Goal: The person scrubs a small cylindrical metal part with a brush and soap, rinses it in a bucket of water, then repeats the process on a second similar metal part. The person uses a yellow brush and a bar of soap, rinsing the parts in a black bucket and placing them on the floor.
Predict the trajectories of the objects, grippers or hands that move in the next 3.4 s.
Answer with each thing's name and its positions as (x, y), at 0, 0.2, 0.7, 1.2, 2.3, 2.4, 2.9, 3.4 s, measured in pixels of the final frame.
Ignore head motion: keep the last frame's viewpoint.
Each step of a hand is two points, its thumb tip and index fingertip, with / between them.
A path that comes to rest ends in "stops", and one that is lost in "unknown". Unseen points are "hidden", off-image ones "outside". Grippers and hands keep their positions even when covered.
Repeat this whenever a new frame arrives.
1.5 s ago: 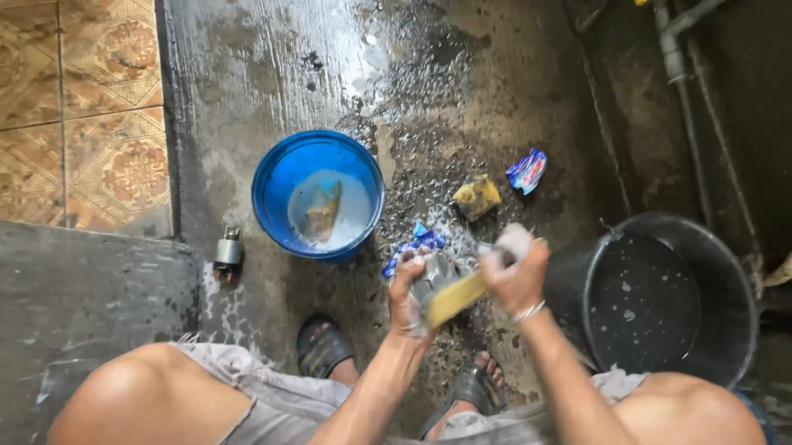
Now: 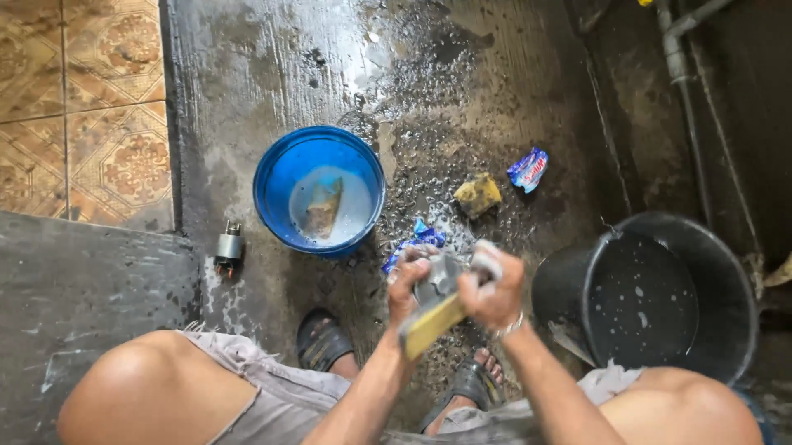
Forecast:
yellow scrub brush: (443, 315) (445, 319) (468, 295) (483, 284) (448, 311) (488, 270) (452, 304) (432, 313)
soapy gray metal part: (436, 276) (440, 278) (445, 282) (430, 294) (443, 289) (444, 295) (443, 290) (436, 295)
left hand: (433, 261)/(429, 256) (428, 262)/(432, 256) (433, 271)/(439, 265) (417, 269)/(428, 263) (450, 263)/(451, 268) (448, 257)/(456, 264) (449, 272)/(453, 277) (446, 264)/(451, 270)
right hand: (468, 270)/(476, 281) (476, 274)/(479, 280) (479, 253)/(493, 249) (520, 248)/(522, 268) (477, 261)/(490, 278) (516, 235)/(527, 246) (482, 256)/(485, 258) (461, 266)/(463, 268)

